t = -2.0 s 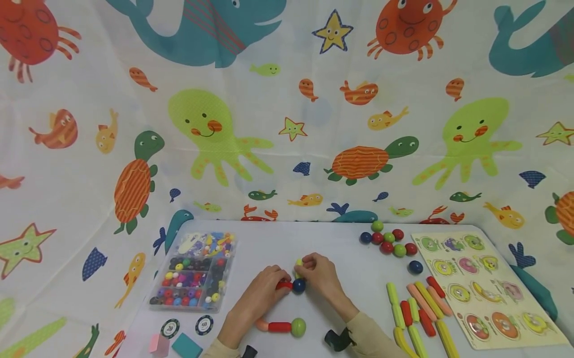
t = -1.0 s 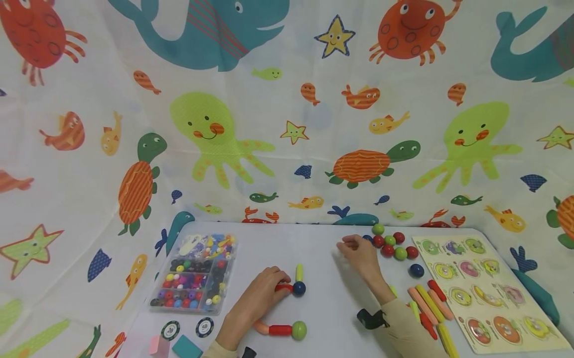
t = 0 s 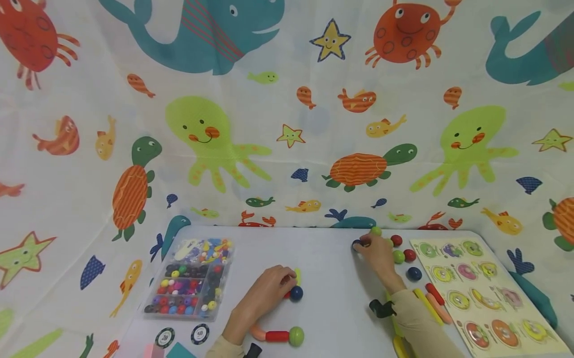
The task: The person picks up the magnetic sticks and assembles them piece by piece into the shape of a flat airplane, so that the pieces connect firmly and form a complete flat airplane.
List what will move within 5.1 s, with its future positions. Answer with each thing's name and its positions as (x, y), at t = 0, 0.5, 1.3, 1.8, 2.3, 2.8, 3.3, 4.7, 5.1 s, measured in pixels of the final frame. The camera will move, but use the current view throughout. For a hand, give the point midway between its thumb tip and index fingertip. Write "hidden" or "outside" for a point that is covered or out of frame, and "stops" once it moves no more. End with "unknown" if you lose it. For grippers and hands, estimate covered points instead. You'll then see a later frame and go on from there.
dark blue magnetic ball: (357, 245) (348, 245) (298, 258) (296, 261) stops
right hand: (354, 244) (344, 245) (294, 258) (291, 261) (295, 259) (347, 252) (396, 274) (388, 354) (389, 354)

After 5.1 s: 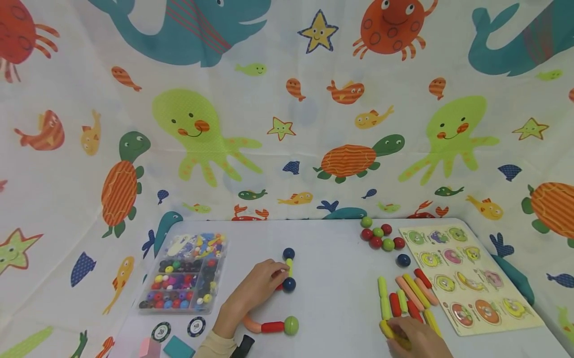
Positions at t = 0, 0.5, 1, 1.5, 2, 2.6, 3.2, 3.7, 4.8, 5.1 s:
curved yellow magnetic stick: (387, 330) (387, 307) (350, 264) (319, 250) (306, 250) stops
dark blue magnetic ball: (404, 261) (404, 261) (404, 261) (404, 261) (404, 261) (404, 261) (404, 261) hidden (398, 255) (385, 249)
left hand: (284, 275) (283, 275) (282, 274) (282, 270) (283, 264) (285, 267) (284, 269) (283, 268) (296, 247) (298, 248)
right hand: (381, 338) (379, 308) (348, 262) (317, 248) (303, 247) (300, 250) (319, 239) (380, 237) (393, 254) (377, 247)

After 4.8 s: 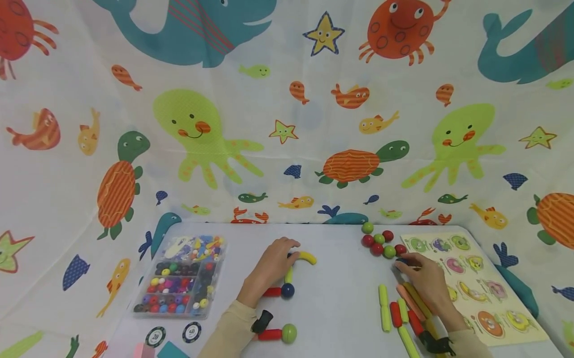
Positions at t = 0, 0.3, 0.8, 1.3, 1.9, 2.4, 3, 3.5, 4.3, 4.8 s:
dark blue magnetic ball: (400, 263) (386, 256) (340, 258) (321, 259) stops
long pink magnetic stick: (409, 301) (409, 301) (409, 301) (409, 301) (409, 301) (409, 301) (409, 301) (409, 301) (406, 295) (413, 278)
left hand: (295, 252) (298, 253) (300, 257) (299, 255) (296, 253) (283, 256) (272, 269) (276, 273) stops
right hand: (394, 261) (378, 254) (333, 257) (314, 259) (313, 259) (320, 254) (383, 262) (405, 294) (399, 294) (407, 278)

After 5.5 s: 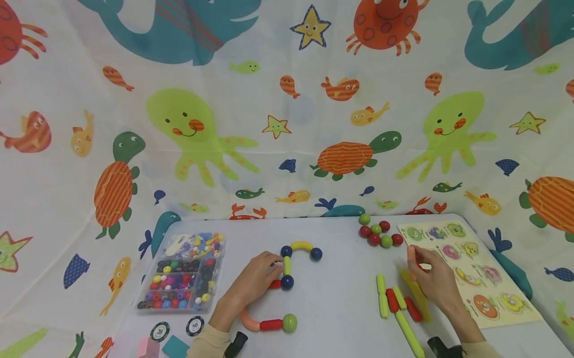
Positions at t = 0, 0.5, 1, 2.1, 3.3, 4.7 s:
long pink magnetic stick: (412, 259) (408, 261) (399, 252) (322, 276) (320, 270) (320, 270)
left hand: (279, 267) (279, 268) (278, 268) (284, 273) (287, 281) (286, 280)
right hand: (406, 255) (403, 258) (394, 250) (316, 272) (333, 251) (398, 235)

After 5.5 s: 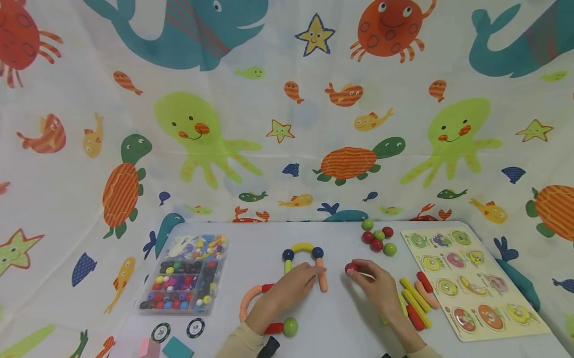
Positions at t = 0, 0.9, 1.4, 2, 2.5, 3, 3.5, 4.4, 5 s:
red magnetic ball: (351, 268) (326, 295) (326, 297) (326, 297) (326, 297) (326, 297) (326, 297) (326, 297) hidden
short red magnetic stick: (424, 281) (424, 281) (424, 281) (424, 281) (424, 281) (424, 279) (424, 273) (317, 276) (303, 286)
left hand: (316, 279) (319, 287) (307, 274) (284, 276) (282, 278) (284, 278) (286, 282) stops
right hand: (347, 267) (323, 292) (335, 282) (395, 264) (430, 279) (424, 281) (420, 275) (315, 280) (299, 289)

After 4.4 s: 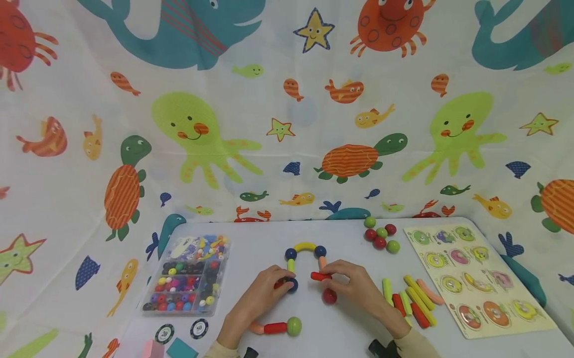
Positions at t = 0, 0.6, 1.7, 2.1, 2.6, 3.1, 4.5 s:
magnetic stick and ball assembly: (291, 285) (291, 285) (293, 284) (293, 284) (291, 283) (290, 285) (285, 255)
short lime green magnetic stick: (291, 266) (291, 266) hidden hidden hidden (291, 267) (285, 241)
dark blue magnetic ball: (291, 254) (291, 254) (291, 254) (291, 254) (291, 253) (291, 253) (284, 229)
curved yellow magnetic stick: (305, 246) (305, 246) (305, 246) (302, 243) (302, 242) (302, 242) (296, 219)
dark blue magnetic ball: (320, 252) (320, 252) (319, 250) (317, 245) (318, 244) (318, 244) (309, 221)
long pink magnetic stick: (323, 266) (323, 266) (323, 269) (320, 263) (319, 263) (319, 263) (310, 236)
red magnetic ball: (329, 296) hidden (328, 293) (326, 285) (325, 285) (324, 286) (316, 255)
short red magnetic stick: (320, 275) (306, 285) (308, 285) (308, 285) (308, 285) (308, 285) (301, 255)
left hand: (290, 283) (290, 283) (298, 288) (298, 289) (296, 286) (276, 332) (275, 292)
right hand: (318, 279) (303, 288) (321, 295) (319, 289) (318, 288) (318, 289) (310, 258)

